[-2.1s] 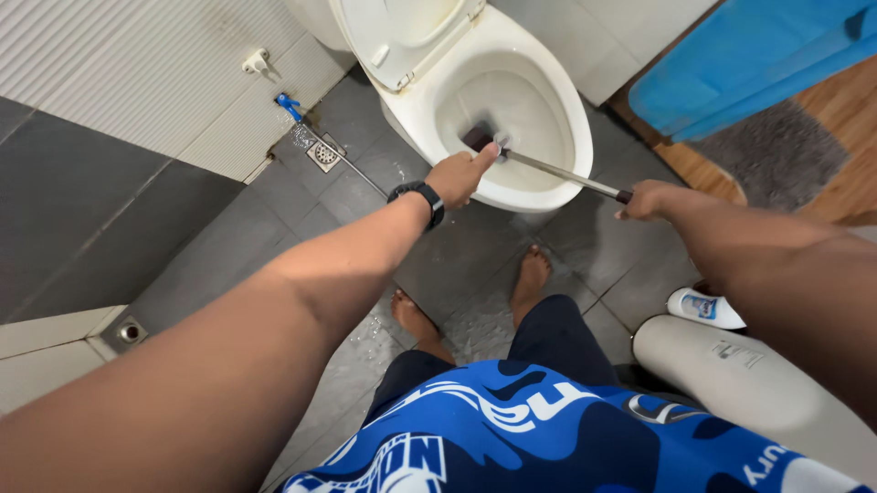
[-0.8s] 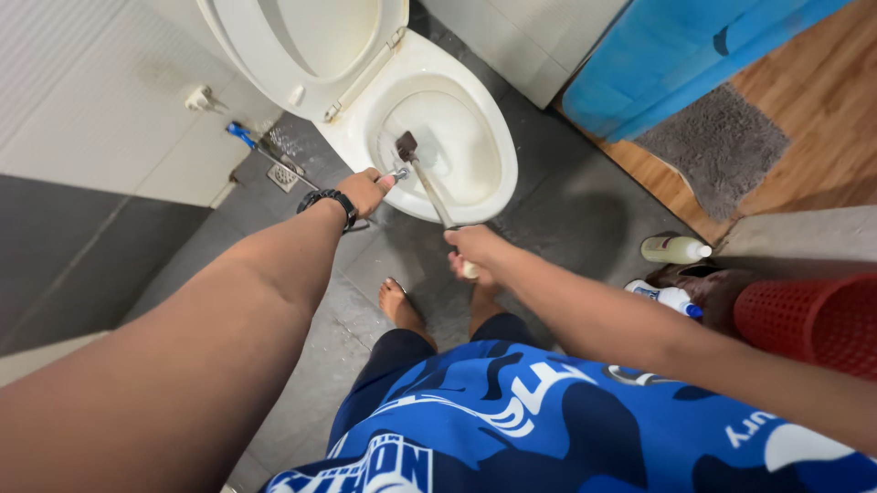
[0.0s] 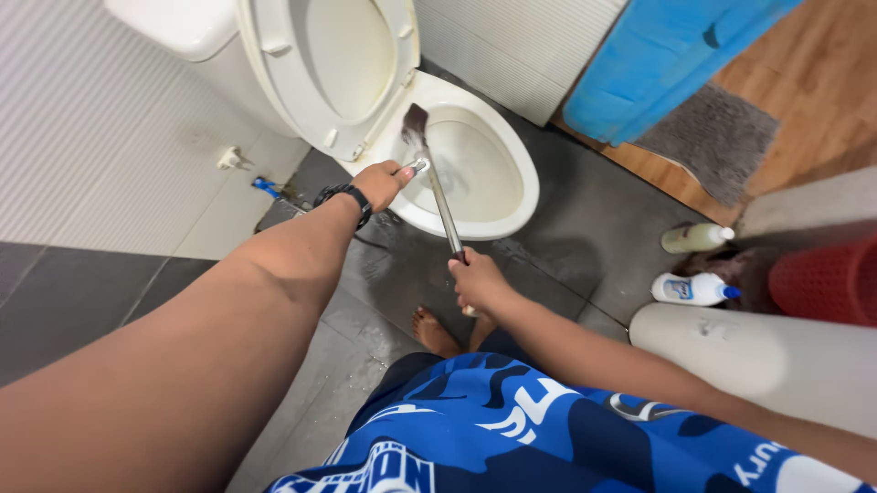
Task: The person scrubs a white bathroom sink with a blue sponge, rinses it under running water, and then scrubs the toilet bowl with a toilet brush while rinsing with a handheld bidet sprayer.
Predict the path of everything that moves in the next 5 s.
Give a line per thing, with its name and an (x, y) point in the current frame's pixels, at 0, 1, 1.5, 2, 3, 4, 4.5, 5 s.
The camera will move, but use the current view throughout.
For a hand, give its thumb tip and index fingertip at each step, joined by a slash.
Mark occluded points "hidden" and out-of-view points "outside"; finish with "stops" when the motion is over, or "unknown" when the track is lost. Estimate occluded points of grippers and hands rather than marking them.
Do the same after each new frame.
long-handled toilet brush: (443, 208) (404, 189) (386, 201) (402, 175) (390, 245) (495, 288) (400, 281) (328, 180)
chrome handheld bidet sprayer: (412, 167) (384, 185) (366, 198) (367, 200) (361, 219) (386, 237) (357, 205) (311, 159)
left hand: (409, 172)/(400, 177) (379, 189)/(372, 188) (360, 204)/(355, 199) (361, 209)/(358, 209) (356, 223)/(352, 230) (379, 242)/(373, 245) (354, 211)/(350, 211) (305, 162)/(304, 170)
right hand: (451, 267)/(449, 271) (404, 234)/(401, 226) (389, 244)/(385, 247) (406, 217)/(404, 235) (404, 311)/(412, 292) (504, 354)/(509, 326) (418, 330)/(423, 307) (334, 219)/(332, 228)

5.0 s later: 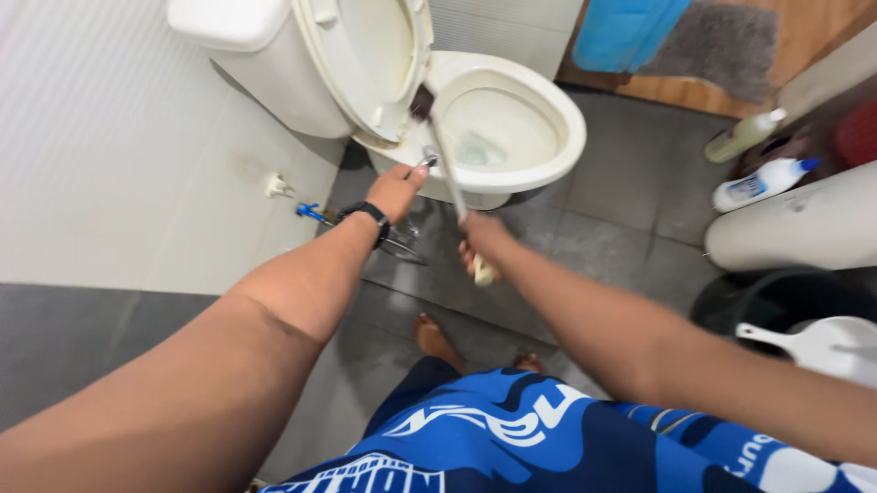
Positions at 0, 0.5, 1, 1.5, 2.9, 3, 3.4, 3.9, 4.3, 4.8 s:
long-handled toilet brush: (451, 181) (456, 178) (460, 189) (550, 176) (624, 157) (612, 152) (558, 146) (613, 132) (629, 136) (619, 134)
chrome handheld bidet sprayer: (425, 164) (424, 147) (437, 142) (455, 138) (493, 162) (491, 166) (501, 161) (548, 152) (536, 176) (523, 199)
left hand: (424, 168)/(415, 179) (423, 150)/(415, 170) (435, 147)/(428, 165) (453, 140)/(445, 161) (488, 167)/(480, 187) (487, 170)/(479, 189) (498, 166)/(490, 184) (550, 155)/(539, 174) (538, 176)/(530, 197) (524, 200)/(513, 216)
right hand: (464, 218)/(462, 228) (475, 214)/(470, 220) (473, 233)/(468, 236) (557, 220)/(560, 204) (682, 194)/(672, 168) (664, 179)/(654, 157) (615, 166)/(599, 146) (665, 143)/(650, 134) (693, 131)/(664, 126) (663, 128)/(649, 129)

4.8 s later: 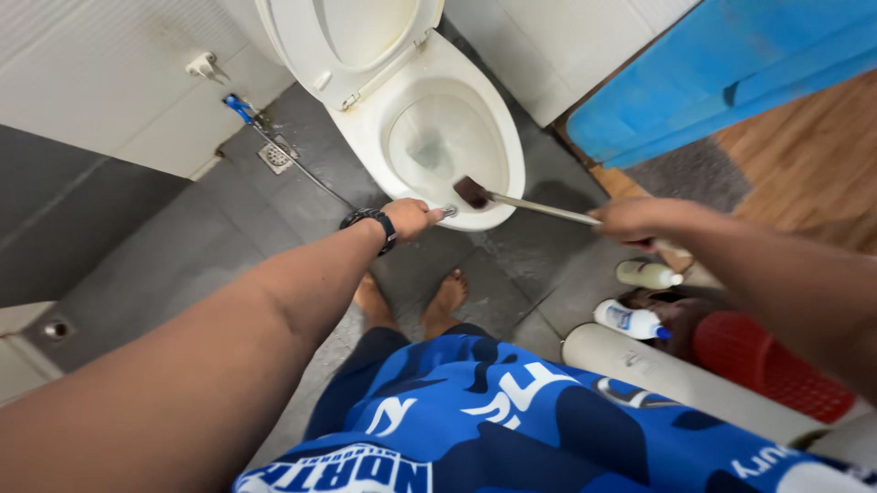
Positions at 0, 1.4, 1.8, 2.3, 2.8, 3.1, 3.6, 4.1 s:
long-handled toilet brush: (559, 214) (539, 213) (459, 203) (463, 215) (435, 183) (430, 181) (468, 161) (487, 160)
chrome handheld bidet sprayer: (444, 212) (427, 178) (412, 183) (409, 183) (405, 181) (396, 181) (399, 172) (414, 175)
left hand: (442, 214)/(429, 221) (425, 180)/(409, 190) (412, 184)/(392, 190) (405, 185)/(388, 190) (403, 182)/(387, 189) (396, 179)/(380, 188) (395, 177)/(385, 188) (408, 181)/(399, 190)
right hand: (593, 234)/(586, 227) (561, 238)/(556, 233) (481, 227)/(485, 235) (485, 235)/(486, 244) (457, 202)/(472, 214) (439, 187)/(439, 198) (487, 181)/(487, 184) (508, 192)/(510, 196)

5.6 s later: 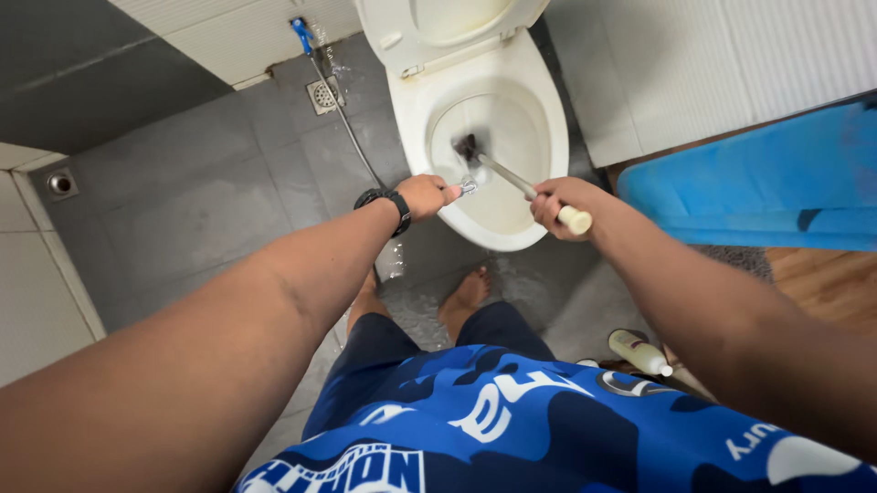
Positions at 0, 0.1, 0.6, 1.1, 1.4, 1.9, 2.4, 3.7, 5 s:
long-handled toilet brush: (515, 179) (512, 176) (507, 162) (527, 151) (533, 154) (527, 147) (515, 149) (504, 137) (555, 217)
chrome handheld bidet sprayer: (462, 188) (466, 188) (476, 172) (475, 161) (493, 154) (492, 155) (488, 148) (478, 139) (475, 166)
left hand: (459, 190)/(445, 196) (463, 190)/(449, 195) (471, 175)/(458, 178) (471, 162)/(457, 167) (485, 156)/(471, 164) (487, 156)/(464, 166) (485, 150)/(469, 153) (472, 140)/(458, 141) (474, 167)/(461, 166)
right hand: (529, 192)/(526, 201) (532, 180)/(526, 186) (534, 168)/(539, 169) (545, 160)/(518, 155) (549, 149)/(524, 146) (536, 153)/(510, 158) (521, 156)/(513, 160) (520, 133)/(496, 132) (567, 243)/(570, 252)

